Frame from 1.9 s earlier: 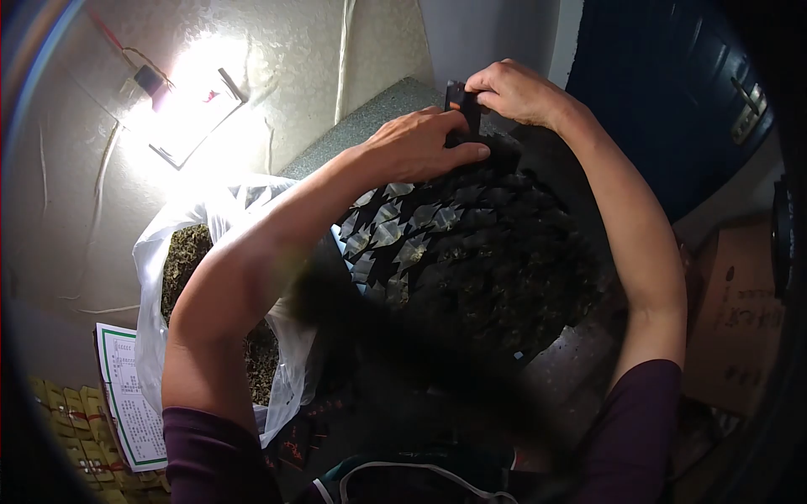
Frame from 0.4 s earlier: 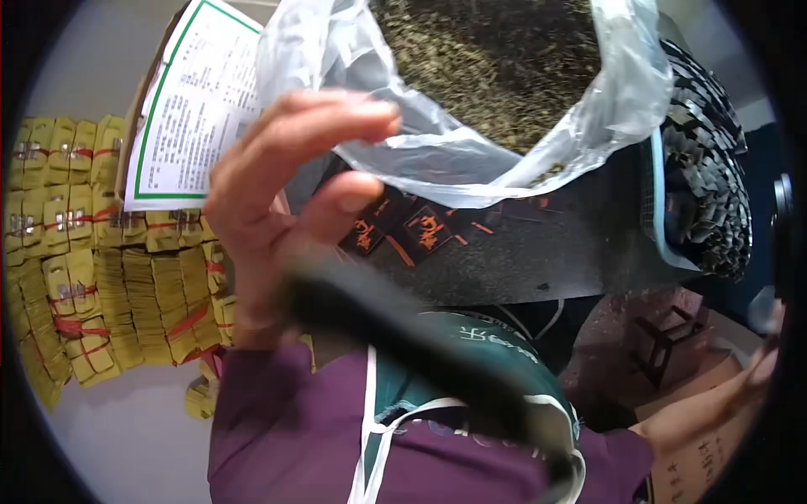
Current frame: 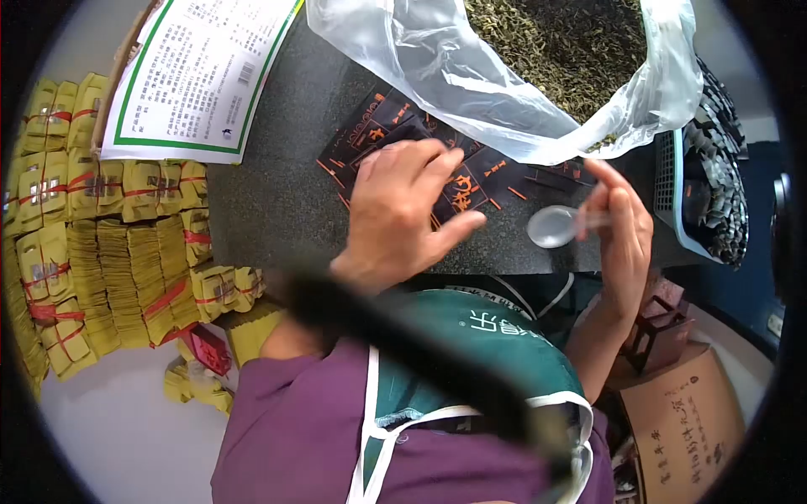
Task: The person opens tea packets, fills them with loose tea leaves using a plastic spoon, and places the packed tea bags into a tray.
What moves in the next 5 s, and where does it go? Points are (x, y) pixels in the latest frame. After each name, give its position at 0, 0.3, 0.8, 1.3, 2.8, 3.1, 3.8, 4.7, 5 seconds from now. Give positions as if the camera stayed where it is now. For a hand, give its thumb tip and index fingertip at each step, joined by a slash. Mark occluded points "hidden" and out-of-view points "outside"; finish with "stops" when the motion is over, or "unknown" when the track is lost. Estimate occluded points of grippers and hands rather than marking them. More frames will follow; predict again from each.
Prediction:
clear plastic spoon: (570, 224) (608, 174) (653, 223) (653, 204) hidden hidden outside hidden hidden
black tea packet: (454, 192) (462, 192) (505, 217) (517, 203) outside outside outside outside outside
left hand: (470, 211)/(456, 157) (493, 206)/(471, 137) (503, 265)/(506, 163) (517, 265)/(508, 144) (544, 26)/outside outside (523, 4)/outside outside outside
right hand: (629, 187)/(592, 167) (667, 154)/(621, 125) (688, 226)/(665, 210) (697, 225)/(671, 206) (623, 28)/(620, 30) (550, 2)/(546, 11) outside outside outside

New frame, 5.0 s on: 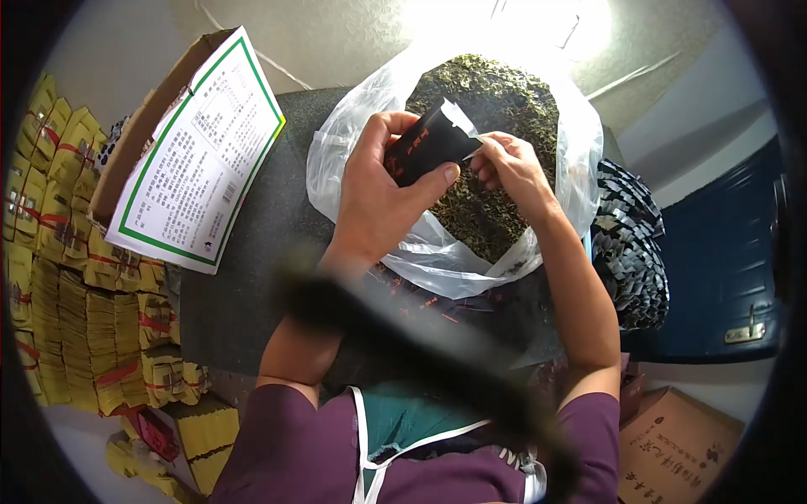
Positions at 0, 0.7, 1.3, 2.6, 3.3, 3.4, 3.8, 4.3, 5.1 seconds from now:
clear plastic spoon: hidden (516, 146) (572, 161) hidden hidden hidden (674, 290) (524, 307) (555, 327)
black tea packet: (429, 144) (474, 156) (486, 125) (652, 148) (624, 184) hidden hidden hidden hidden
left hand: (451, 169)/(417, 129) (488, 182)/(461, 141) (497, 142)/(486, 127) (632, 185)/(609, 173) (633, 204)/(629, 178) (640, 205)/(635, 178) (570, 335)/(574, 293) (431, 329)/(418, 285) (445, 339)/(453, 340)
right hand: (481, 142)/(470, 152) (534, 131)/(515, 137) (591, 164)/(584, 153) (671, 153)/(667, 147) (637, 182)/(621, 172) (644, 174)/(630, 163) (698, 247)/(671, 239) (557, 295)/(533, 300) (600, 332)/(574, 322)

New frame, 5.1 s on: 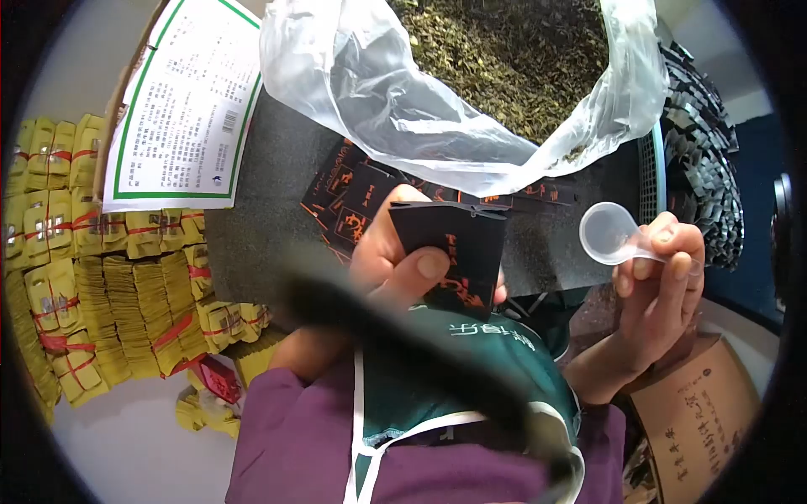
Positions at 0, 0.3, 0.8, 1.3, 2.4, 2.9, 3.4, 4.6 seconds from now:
clear plastic spoon: (625, 242) (620, 240) (630, 250) (621, 288) (555, 268) (546, 210) hidden hidden
black tea packet: (450, 256) (454, 266) (489, 311) (472, 268) (473, 265) (476, 196) (549, 41) outside
left hand: (445, 252)/(476, 253) (437, 252)/(502, 250) (449, 400)/(511, 251) (492, 326)/(488, 210) (490, 304)/(492, 208) (492, 228)/(492, 146) (569, 74)/(541, 5) outside
right hand: (688, 261)/(653, 238) (684, 251)/(647, 237) (697, 271)/(663, 248) (702, 317)/(658, 283) (583, 266)/(572, 265) (557, 208)/(558, 196) (627, 27)/(617, 45) outside/(499, 10)

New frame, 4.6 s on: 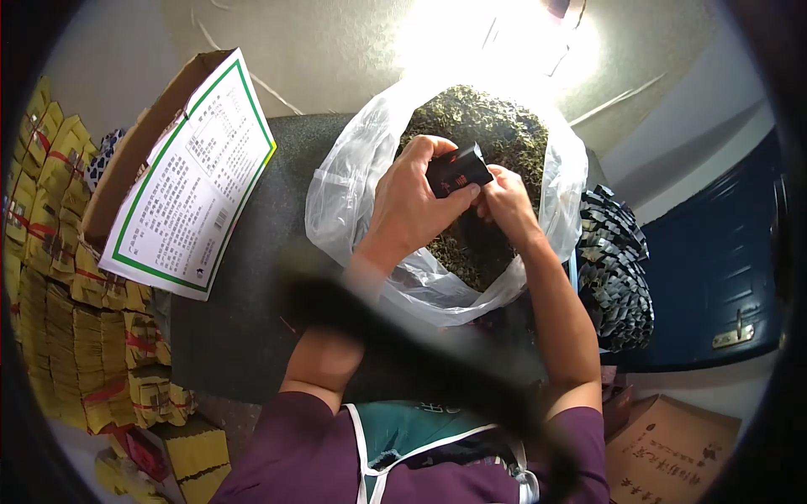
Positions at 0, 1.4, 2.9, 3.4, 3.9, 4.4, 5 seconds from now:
black tea packet: (456, 171) (445, 161) (462, 158) (470, 193) (571, 321) (672, 346) (663, 201)
left hand: (467, 187)/(448, 152) (458, 177)/(431, 143) (470, 168)/(466, 145) (473, 176)/(479, 181) (542, 305)/(540, 281) (643, 301)/(644, 274) (628, 214)/(609, 194)
right hand: (481, 171)/(470, 184) (474, 154)/(469, 158) (543, 220)/(529, 203) (540, 243)/(542, 225) (600, 357)/(616, 337) (680, 362)/(681, 362) (678, 207)/(674, 209)

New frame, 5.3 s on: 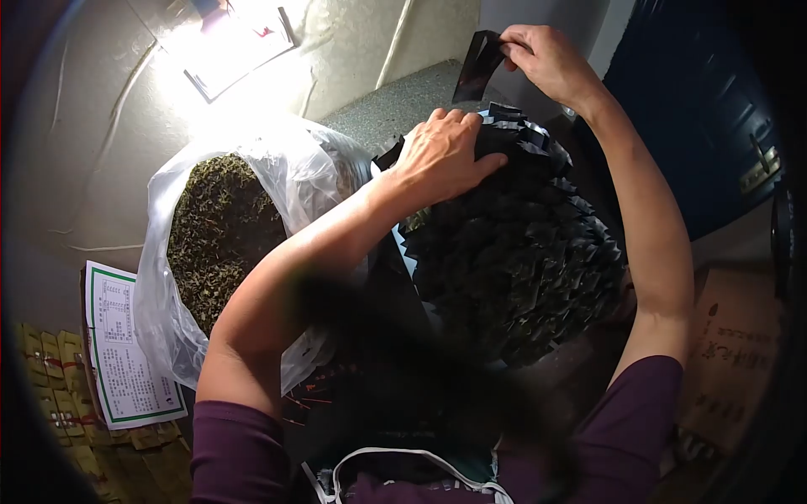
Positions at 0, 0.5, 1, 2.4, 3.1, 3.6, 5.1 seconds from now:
clear plastic spoon: hidden hidden (588, 181) (317, 409) (258, 454) (242, 429) (223, 303)
black tea packet: hidden hidden hidden (244, 433) (248, 454) (231, 428) (172, 340)
left hand: (498, 159)/(472, 123) (493, 161)/(475, 118) (221, 404)/(187, 357) (258, 443)/(228, 420) (280, 468)/(222, 435) (261, 444)/(213, 413) (187, 349)/(160, 330)
right hand: (503, 46)/(504, 50) (484, 112)/(467, 107) (563, 62)/(509, 50) (331, 410)/(321, 405) (260, 466)/(269, 451) (234, 419)/(242, 422) (207, 288)/(229, 292)

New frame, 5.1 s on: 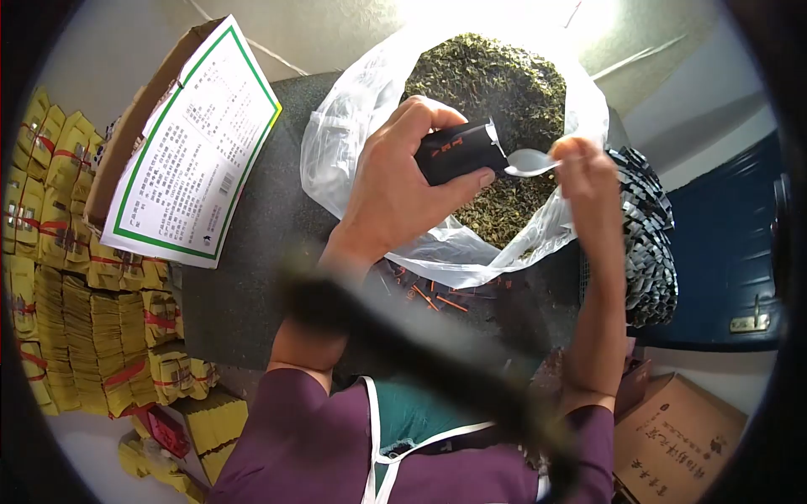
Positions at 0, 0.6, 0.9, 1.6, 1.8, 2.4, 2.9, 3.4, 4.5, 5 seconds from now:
clear plastic spoon: (540, 163) (511, 134) (532, 122) (536, 105) (516, 122) (514, 108) (480, 129) (528, 125) (545, 129) (582, 266)
black tea packet: (459, 152) (445, 139) (452, 140) (457, 140) (440, 127) (442, 132) (449, 136) (451, 138) (482, 131) (556, 283)
left hand: (474, 175)/(458, 132) (466, 158)/(441, 118) (467, 157)/(443, 118) (474, 159)/(445, 119) (460, 144)/(430, 106) (459, 150)/(432, 110) (469, 158)/(440, 116) (473, 161)/(445, 117) (510, 159)/(474, 98) (560, 325)/(550, 246)
right hand: (558, 144)/(548, 158) (531, 118)/(521, 131) (565, 100)/(552, 118) (571, 106)/(553, 104) (532, 108)/(527, 117) (544, 90)/(530, 103) (492, 126)/(483, 127) (549, 113)/(540, 107) (572, 152)/(562, 129) (560, 329)/(566, 307)

